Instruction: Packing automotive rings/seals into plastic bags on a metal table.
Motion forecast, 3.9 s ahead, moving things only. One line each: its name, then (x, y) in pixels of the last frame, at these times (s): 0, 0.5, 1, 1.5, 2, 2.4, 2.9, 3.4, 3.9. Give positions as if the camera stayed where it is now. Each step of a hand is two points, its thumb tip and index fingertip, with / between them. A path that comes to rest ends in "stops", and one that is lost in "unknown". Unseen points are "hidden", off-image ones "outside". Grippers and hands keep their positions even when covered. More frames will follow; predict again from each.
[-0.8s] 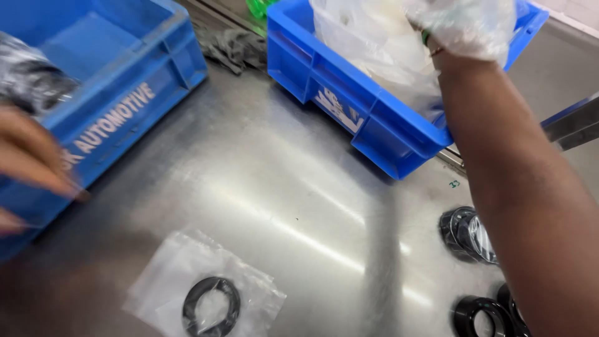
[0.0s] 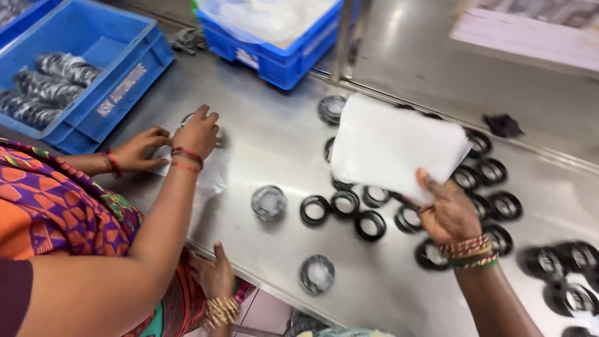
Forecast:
stack of clear plastic bags: (398, 148) (378, 193) (369, 224) (390, 257) (379, 254) (373, 235) (369, 233) (361, 220) (353, 215)
left hand: (219, 139)/(219, 138) (340, 218)/(339, 200) (330, 216)/(320, 208) (370, 241)/(358, 222) (350, 222)/(351, 212) (347, 202)/(350, 196) (350, 203)/(358, 198) (333, 198)/(336, 188) (343, 202)/(352, 222)
right hand: (427, 171)/(417, 166) (411, 218)/(403, 208) (468, 224)/(445, 208) (400, 211)/(416, 230) (404, 207)/(408, 225) (395, 188)/(393, 201) (386, 187)/(382, 190) (384, 188)/(389, 195) (359, 209)/(359, 212)

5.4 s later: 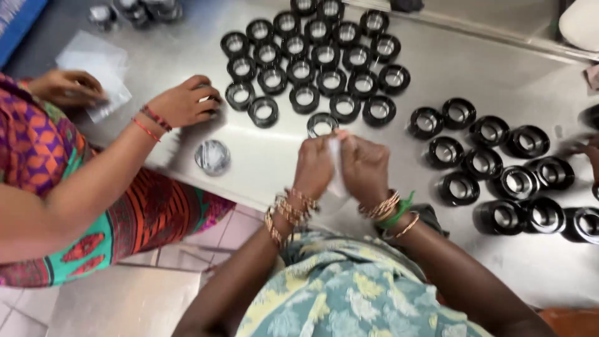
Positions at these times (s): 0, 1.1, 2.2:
stack of clear plastic bags: (335, 168) (326, 126) (351, 129)
left hand: (343, 137)/(344, 149) (313, 131)/(314, 130) (317, 126)/(325, 157)
right hand: (340, 137)/(344, 158) (344, 131)/(342, 137) (349, 132)/(346, 143)

